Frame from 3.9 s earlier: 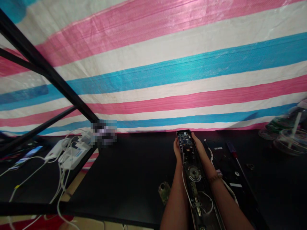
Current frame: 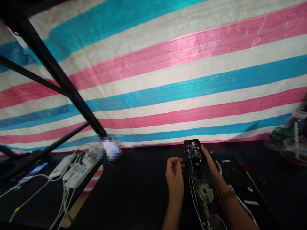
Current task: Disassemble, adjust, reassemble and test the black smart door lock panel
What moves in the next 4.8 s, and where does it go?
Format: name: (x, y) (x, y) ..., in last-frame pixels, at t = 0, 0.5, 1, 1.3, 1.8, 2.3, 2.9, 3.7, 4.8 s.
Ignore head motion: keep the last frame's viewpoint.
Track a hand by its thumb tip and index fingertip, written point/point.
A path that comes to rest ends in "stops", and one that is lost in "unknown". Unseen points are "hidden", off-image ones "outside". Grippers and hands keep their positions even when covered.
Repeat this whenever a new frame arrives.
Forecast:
left hand: (179, 162)/(180, 161) (122, 141)/(117, 141) (131, 140)/(128, 139) (164, 150)/(165, 150) (190, 170)/(188, 163) (191, 184)/(186, 174) (191, 186)/(189, 175) (194, 186)/(190, 175) (196, 188)/(189, 173)

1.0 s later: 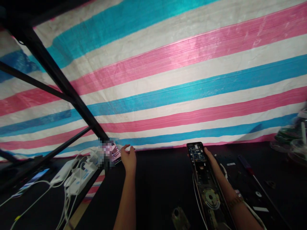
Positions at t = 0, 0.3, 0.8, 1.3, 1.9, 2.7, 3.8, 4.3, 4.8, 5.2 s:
black smart lock panel body: (211, 196) (210, 196) (209, 194) (209, 194) (207, 191) (207, 191) (213, 201) (215, 202) (216, 208) (215, 211)
left hand: (132, 144)/(129, 143) (167, 153)/(167, 153) (194, 174)/(192, 167) (196, 189)/(190, 179) (196, 191)/(193, 179) (199, 192)/(194, 179) (201, 194)/(193, 177) stops

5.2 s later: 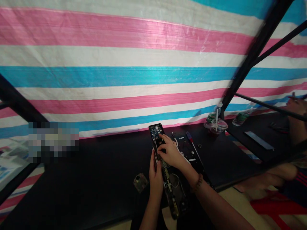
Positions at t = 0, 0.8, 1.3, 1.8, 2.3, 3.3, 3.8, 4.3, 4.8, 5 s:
right hand: (159, 152)/(157, 154) (160, 153)/(157, 154) (160, 153)/(157, 155) (160, 153)/(157, 152) (156, 147)/(148, 143) (153, 139)/(150, 141) (154, 141)/(152, 143) (155, 140)/(153, 142) (155, 139)/(152, 140) (161, 141)/(157, 142)

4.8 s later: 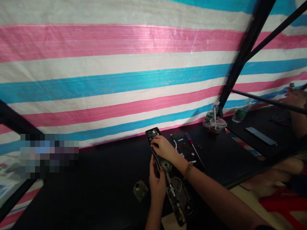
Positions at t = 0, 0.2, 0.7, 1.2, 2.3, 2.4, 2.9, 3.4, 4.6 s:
small brass cover plate: (141, 190) (141, 190) (141, 190) (141, 190) (141, 190) (141, 190) (143, 187) (165, 171) (168, 169)
white connector cable: (176, 146) (176, 146) (176, 146) (176, 146) (176, 146) (176, 146) (176, 146) (176, 146) (192, 165)
left hand: (161, 166)/(153, 156) (161, 166)/(153, 156) (163, 166)/(154, 156) (159, 166)/(153, 156) (157, 176)/(151, 166) (150, 180)/(146, 171) (140, 184)/(138, 181) (161, 169)/(160, 163) (168, 177)/(156, 166)
right hand: (153, 144)/(150, 145) (159, 146)/(155, 147) (161, 162)/(159, 165) (160, 162)/(157, 162) (188, 151)/(184, 148) (176, 161)/(171, 160) (169, 169)/(161, 168) (189, 178)/(184, 178) (171, 135)/(169, 136)

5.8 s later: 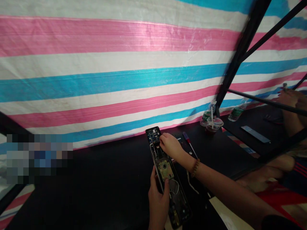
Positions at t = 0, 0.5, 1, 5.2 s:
white connector cable: (188, 173) (183, 176) (188, 179) (156, 170)
left hand: (165, 178)/(154, 167) (166, 179)/(155, 167) (166, 180)/(155, 168) (139, 186)/(134, 181)

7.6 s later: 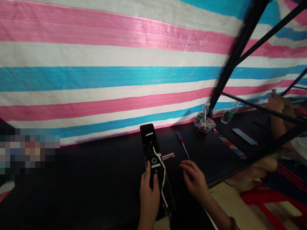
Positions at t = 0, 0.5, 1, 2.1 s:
screwdriver with red and blue handle: (182, 142) (184, 143) (204, 169) (196, 180)
left hand: (154, 173)/(149, 162) (127, 181)/(127, 175) (129, 174)/(130, 174) (136, 193)/(132, 194)
right hand: (184, 172)/(178, 166) (183, 144)/(183, 144) (201, 169)/(200, 167) (195, 180)/(192, 179)

